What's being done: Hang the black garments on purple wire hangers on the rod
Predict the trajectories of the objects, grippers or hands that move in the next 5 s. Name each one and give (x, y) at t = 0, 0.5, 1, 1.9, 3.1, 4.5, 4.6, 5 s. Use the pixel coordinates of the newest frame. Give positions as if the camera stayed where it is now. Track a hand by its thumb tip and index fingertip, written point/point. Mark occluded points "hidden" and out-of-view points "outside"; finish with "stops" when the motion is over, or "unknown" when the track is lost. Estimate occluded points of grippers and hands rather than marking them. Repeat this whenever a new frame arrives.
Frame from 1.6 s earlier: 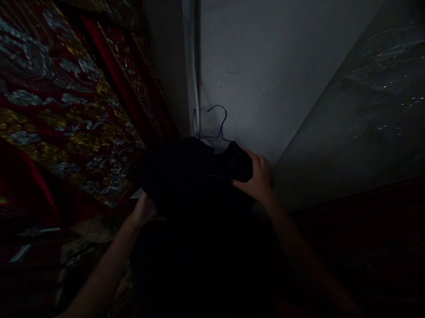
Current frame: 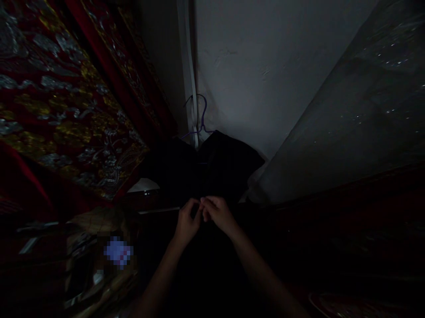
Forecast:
black short-sleeved garment: (201, 221) (204, 225) (201, 219) (208, 248) (208, 241) (206, 228) (206, 228) (213, 220)
purple wire hanger: (202, 130) (202, 130) (202, 130) (202, 130) hidden (201, 132) (202, 132) (223, 114)
left hand: (202, 207)/(203, 208) (199, 178)/(198, 165) (141, 146)/(142, 147) (200, 191)/(201, 186) unknown
right hand: (200, 194)/(201, 206) (210, 156)/(208, 169) (202, 175)/(202, 186) (204, 199)/(195, 192) (233, 165)/(238, 173) unknown

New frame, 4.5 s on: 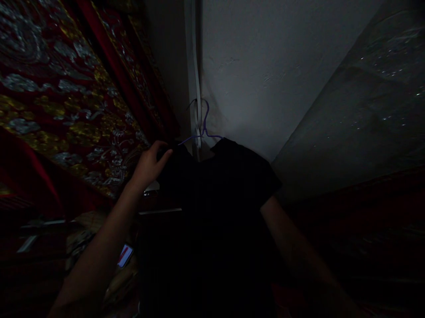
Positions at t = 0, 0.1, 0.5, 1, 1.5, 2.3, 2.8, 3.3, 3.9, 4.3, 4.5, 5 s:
black short-sleeved garment: (207, 230) (207, 229) (215, 220) (203, 237) (201, 222) (202, 222) (203, 225) (203, 225) (205, 220) (204, 220) (205, 217) (196, 222)
purple wire hanger: (203, 135) (204, 136) (226, 119) (178, 186) (172, 134) (197, 131) stops
left hand: (172, 152)/(171, 147) (167, 153)/(166, 153) (183, 147)/(182, 139) (176, 203)/(177, 198) (150, 159)/(148, 150) (200, 205)/(196, 197) (198, 209)/(189, 197) (198, 210)/(191, 203) (201, 214)/(197, 209) (195, 170)/(194, 154) (203, 151)/(205, 153) (139, 173)/(141, 176)

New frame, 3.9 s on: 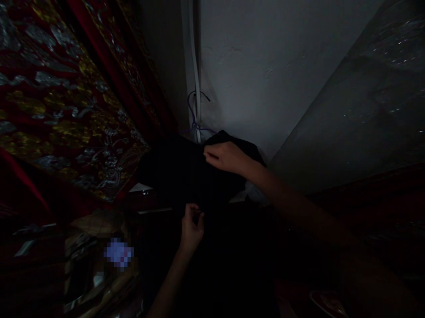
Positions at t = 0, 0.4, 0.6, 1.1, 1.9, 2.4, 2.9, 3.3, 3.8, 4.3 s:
black short-sleeved garment: (207, 221) (206, 222) (208, 220) (198, 223) (213, 246) (207, 239) (205, 235) (208, 230) (211, 224) (209, 224)
left hand: (202, 214)/(199, 209) (196, 170)/(194, 153) (204, 150)/(206, 152) (137, 174)/(139, 177) (205, 203)/(210, 197) (191, 209)/(193, 191) (160, 184)/(159, 184) (167, 155)/(172, 149) (163, 144)/(166, 147) (164, 144)/(166, 142)
right hand: (207, 158)/(208, 162) (211, 152)/(208, 157) (212, 153)/(210, 158) (208, 193)/(206, 197) (212, 196)/(216, 200) (212, 161)/(207, 160) (217, 158)/(225, 165) (244, 144)/(249, 130) unknown

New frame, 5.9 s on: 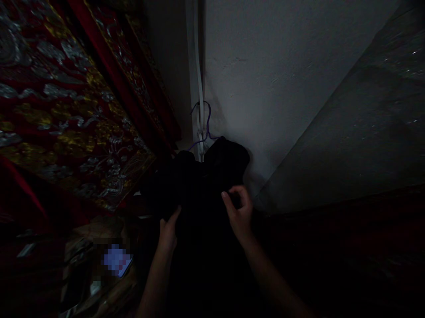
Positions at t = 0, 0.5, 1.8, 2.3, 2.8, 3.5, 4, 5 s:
black short-sleeved garment: (203, 225) (200, 231) (207, 234) (203, 232) (211, 263) (204, 249) (209, 252) (215, 248)
purple wire hanger: (207, 137) (207, 137) (207, 137) (207, 137) (207, 137) (207, 137) (220, 144) (209, 142)
left hand: (180, 205)/(174, 202) (178, 216)/(158, 211) (197, 166)/(201, 166) (170, 199)/(170, 201) (202, 200)/(204, 202) (176, 215)/(175, 222) (163, 180)/(157, 190) (176, 166)/(181, 162)
right hand: (226, 191)/(228, 190) (205, 215)/(207, 231) (205, 172)/(205, 183) (208, 201)/(207, 212) (207, 212)/(206, 202) (220, 169)/(222, 175) (237, 175)/(243, 183) (270, 166)/(282, 150)

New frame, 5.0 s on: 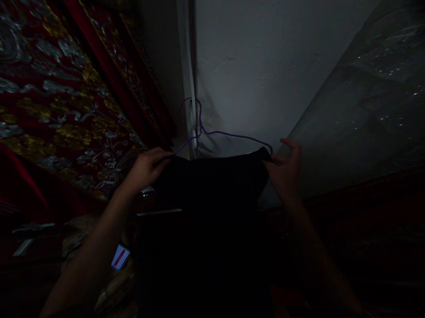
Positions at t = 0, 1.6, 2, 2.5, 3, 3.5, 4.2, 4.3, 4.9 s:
black short-sleeved garment: (206, 234) (201, 235) (190, 238) (197, 220) (198, 218) (193, 217) (200, 222) (200, 222) (200, 230)
purple wire hanger: (203, 138) (186, 186) (135, 185) (183, 159) (193, 127) (190, 132) stops
left hand: (170, 160)/(175, 156) (188, 166)/(195, 165) (183, 171)/(173, 173) unknown
right hand: (258, 159)/(269, 144) (251, 225)/(225, 212) (214, 159)/(207, 153) (237, 134)/(233, 136) (252, 149)/(249, 147) (205, 189)/(205, 199) (199, 201)/(203, 211) (200, 200)/(205, 210) (199, 204)/(201, 211)

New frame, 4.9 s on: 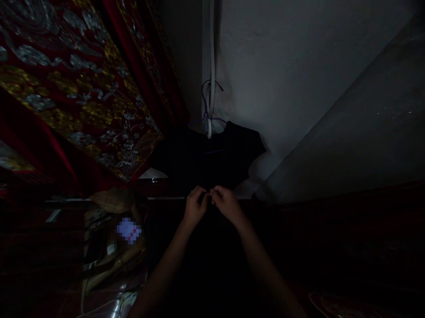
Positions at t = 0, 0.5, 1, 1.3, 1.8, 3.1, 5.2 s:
black short-sleeved garment: (209, 216) (210, 217) (211, 214) (210, 215) (204, 217) (207, 224) (217, 206)
purple wire hanger: (208, 117) (208, 117) (208, 117) (208, 117) (208, 117) (210, 125) (190, 116)
left hand: (207, 195)/(208, 198) (205, 191)/(205, 193) (209, 151)/(212, 151) (205, 152)/(207, 151) (157, 176)/(157, 182) (166, 167)/(170, 168) (180, 126)/(181, 122)
right hand: (209, 192)/(211, 199) (214, 147)/(212, 155) (213, 150)/(213, 159) (210, 153)/(211, 160) (213, 187)/(213, 195) (223, 152)/(233, 162) (308, 106)/(258, 132)

